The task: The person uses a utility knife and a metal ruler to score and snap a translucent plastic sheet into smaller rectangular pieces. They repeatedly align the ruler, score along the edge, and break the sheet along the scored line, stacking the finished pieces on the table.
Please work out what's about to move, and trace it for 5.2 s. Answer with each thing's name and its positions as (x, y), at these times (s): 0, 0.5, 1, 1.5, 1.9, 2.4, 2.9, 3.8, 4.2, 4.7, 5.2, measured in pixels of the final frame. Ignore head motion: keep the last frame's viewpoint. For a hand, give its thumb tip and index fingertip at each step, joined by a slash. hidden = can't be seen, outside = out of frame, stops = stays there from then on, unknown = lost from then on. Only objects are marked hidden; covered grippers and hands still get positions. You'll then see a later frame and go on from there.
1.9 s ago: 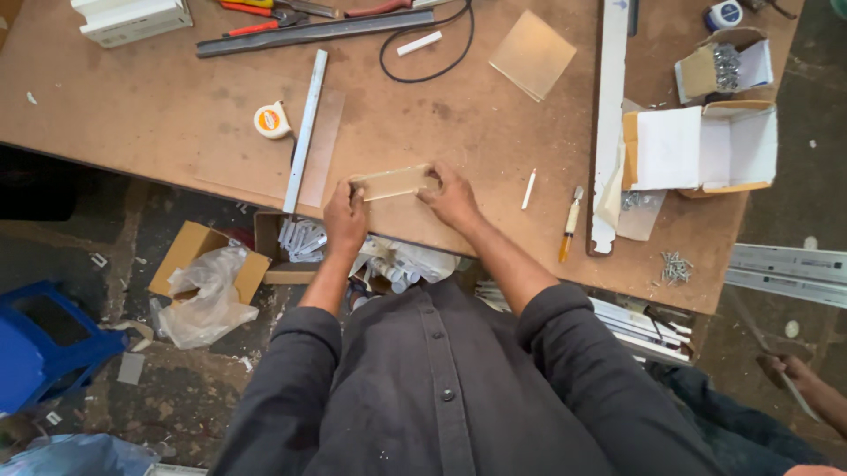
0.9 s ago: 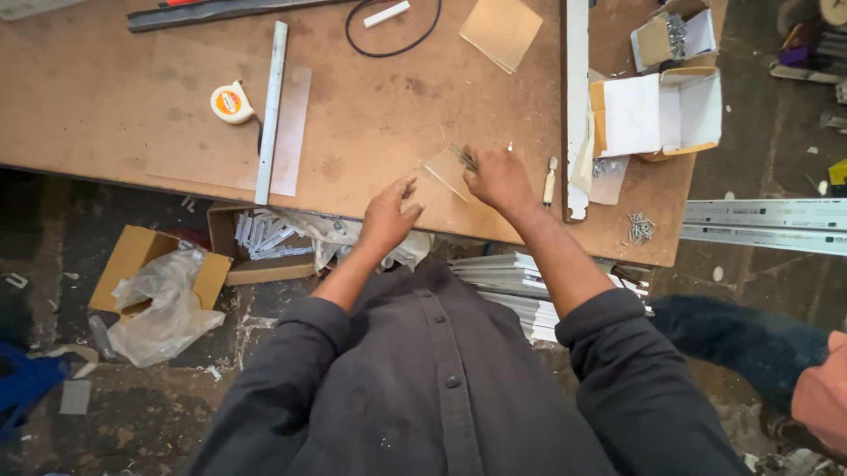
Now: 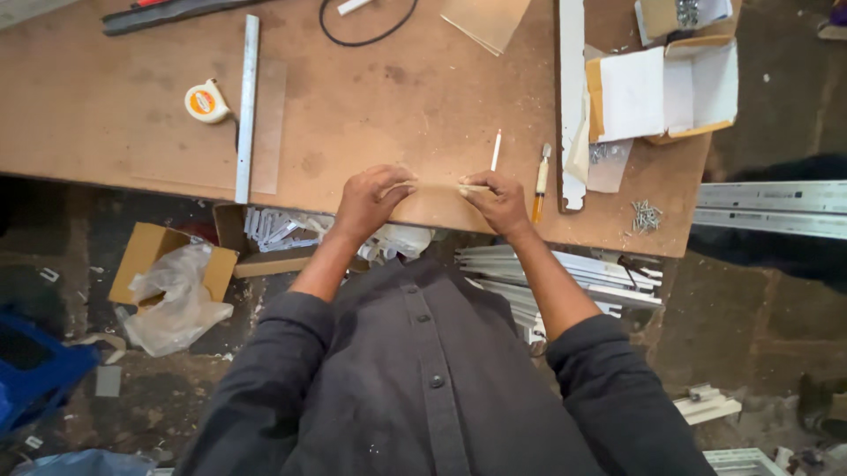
right hand: (464, 193)/(467, 184) (462, 194)/(465, 185) (463, 196)/(481, 184) (472, 200)/(486, 189) (466, 199)/(482, 180) (463, 198)/(477, 181) (464, 194)/(476, 186) (463, 195)/(468, 187) (463, 195)/(467, 187) (462, 196)/(466, 187) (459, 198)/(464, 174)

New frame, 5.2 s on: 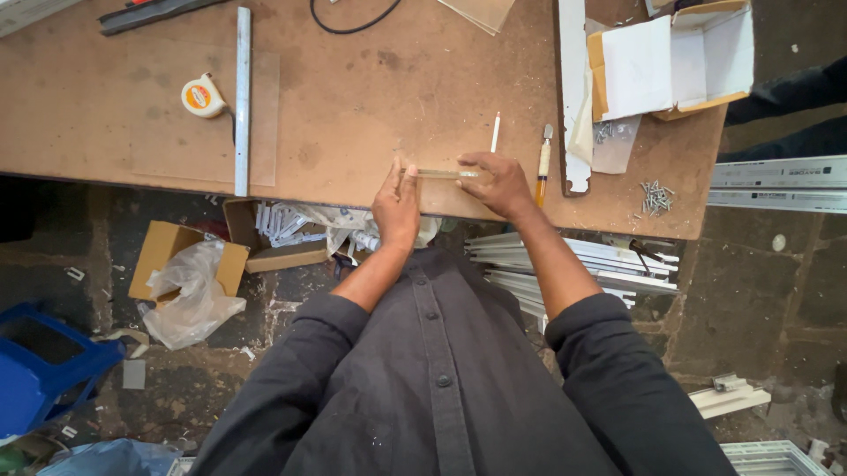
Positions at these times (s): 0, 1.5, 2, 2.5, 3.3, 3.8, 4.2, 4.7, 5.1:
small stack of clear square sheets: (439, 176) (444, 170) (453, 169) (452, 169) (450, 169) (454, 165) (459, 176) (444, 173) (438, 154)
left hand: (413, 170)/(397, 160) (446, 176)/(407, 154) (453, 172)/(418, 152) (455, 179)/(417, 152) (448, 187)/(413, 149) (420, 189)/(399, 160) (430, 196)/(430, 183) (416, 190)/(418, 183) (415, 172)/(414, 176)
right hand: (459, 184)/(464, 159) (463, 178)/(468, 170) (463, 177)/(470, 169) (465, 176)/(468, 167) (463, 175)/(466, 167) (481, 172)/(484, 167) (482, 191)/(481, 186) (472, 189)/(470, 183) (463, 177)/(461, 170)

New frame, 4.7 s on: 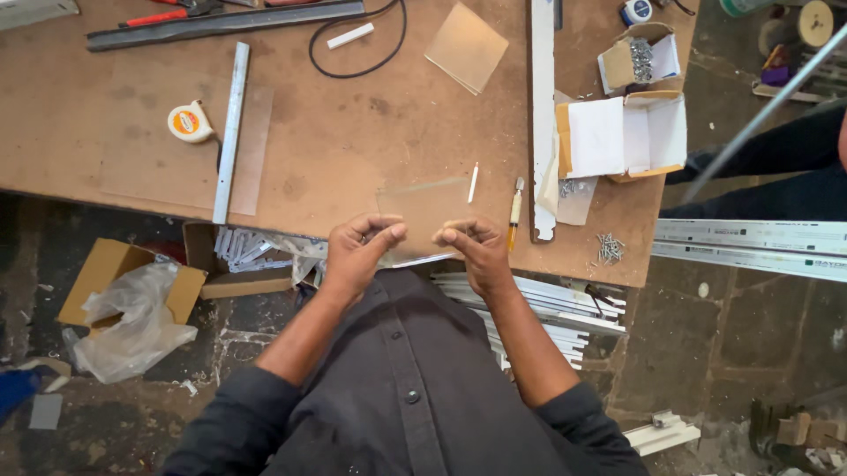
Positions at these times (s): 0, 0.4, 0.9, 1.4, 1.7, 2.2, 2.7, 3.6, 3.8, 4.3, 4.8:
small stack of clear square sheets: (425, 217) (420, 198) (424, 184) (440, 175) stops
left hand: (398, 231)/(400, 224) (397, 213)/(396, 217) (397, 211)/(402, 210) (325, 241)/(345, 238) (332, 242)/(349, 239) (340, 240)/(356, 238) (338, 240)/(355, 238) (433, 231)/(385, 169) (453, 216)/(401, 156) (452, 212)/(437, 205) (453, 212)/(437, 210)
right hand: (449, 233)/(448, 228) (442, 222)/(440, 215) (443, 206)/(446, 201) (454, 177)/(455, 178) (456, 179)/(456, 176) (452, 181)/(457, 176) (449, 181)/(453, 175) (452, 183)/(454, 181) (452, 184)/(455, 180) (449, 186)/(456, 179) (446, 188)/(457, 183)

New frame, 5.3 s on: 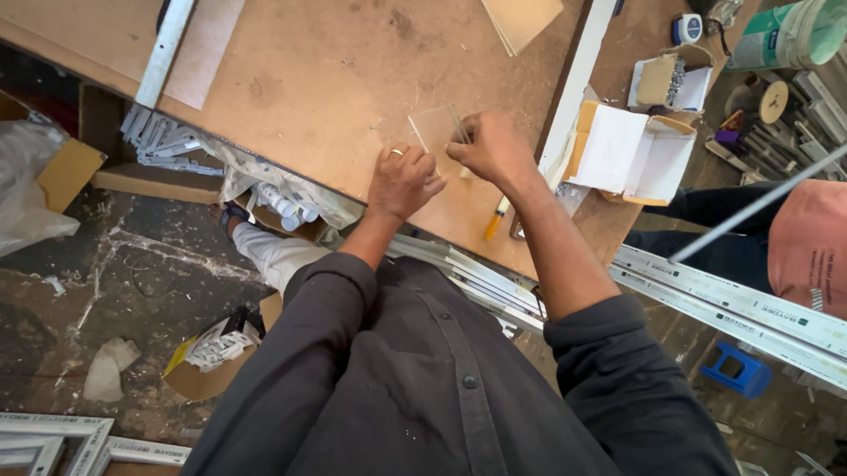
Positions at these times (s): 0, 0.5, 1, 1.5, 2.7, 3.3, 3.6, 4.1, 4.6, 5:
small stack of clear square sheets: (439, 138) (439, 137) (440, 137) (411, 150) (426, 160) (409, 140) stops
left hand: (443, 178)/(428, 174) (442, 179)/(429, 176) (408, 194)/(385, 184) (355, 156)/(363, 149) (242, 179)/(253, 177) (54, 239)/(50, 248) (91, 215)/(85, 220) (71, 237)/(67, 240) (93, 236)/(89, 237) (92, 227)/(83, 239)
right hand: (453, 149)/(459, 146) (455, 151)/(459, 150) (457, 142)/(461, 140) (430, 155)/(427, 152) (433, 173)/(441, 170) (427, 159)/(429, 156) stops

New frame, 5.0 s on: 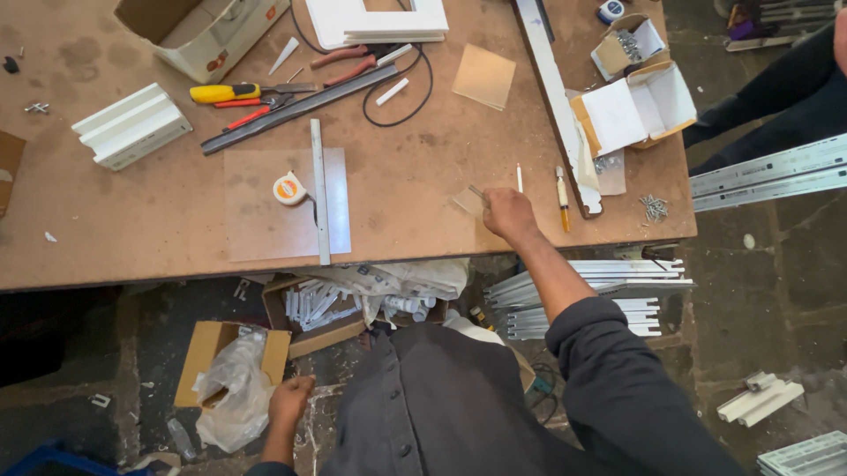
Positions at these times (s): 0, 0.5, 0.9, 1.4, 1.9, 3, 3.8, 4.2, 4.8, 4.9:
small stack of clear square sheets: (471, 201) (470, 200) (484, 192) (485, 220) (472, 222) (461, 228) (462, 186) (457, 163) stops
left hand: (319, 367)/(315, 381) (355, 331)/(347, 336) (435, 259)/(435, 259) (461, 239)/(457, 236) (454, 241)/(449, 241) (442, 249)/(440, 247) (404, 266)/(398, 263) (373, 351)/(367, 352) (381, 348)/(375, 349) (380, 348)/(374, 348)
right hand: (490, 207)/(489, 205) (487, 205)/(486, 203) (491, 194)/(492, 188) (495, 216)/(492, 213) (489, 211)/(481, 210) (485, 217)/(473, 203) (474, 179)/(475, 165) (468, 156)/(472, 141) (469, 149)/(472, 145) (471, 147)/(475, 142)

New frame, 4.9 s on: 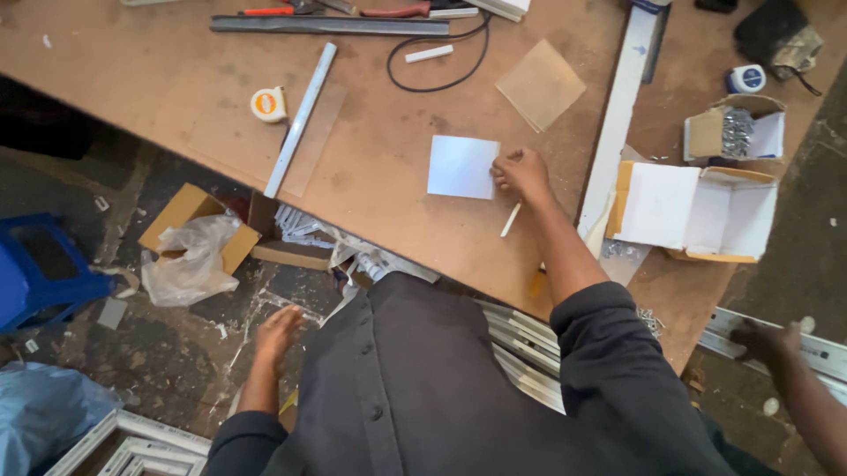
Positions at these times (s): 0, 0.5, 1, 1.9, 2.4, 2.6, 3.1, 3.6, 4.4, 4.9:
single clear square sheet: (541, 85) (541, 85) (541, 85) (537, 96) (547, 88) (550, 92) (558, 112) (435, 252) (424, 249) (460, 216)
left hand: (299, 300)/(299, 297) (297, 328)/(293, 325) (304, 344)/(300, 340) (302, 370)/(297, 365) (314, 364)/(308, 358) (314, 361)/(307, 355) (336, 305)/(331, 295) (394, 253)/(408, 248) (407, 270)/(406, 255) (394, 243)/(402, 234)
right hand: (490, 156)/(501, 152) (529, 117)/(570, 68) (525, 118)/(580, 46) (542, 123)/(502, 60) (545, 127)/(515, 63) (544, 123)/(519, 61) (569, 100)/(570, 89) (473, 252)/(470, 250) (432, 287)/(434, 277) (485, 247)/(482, 244)

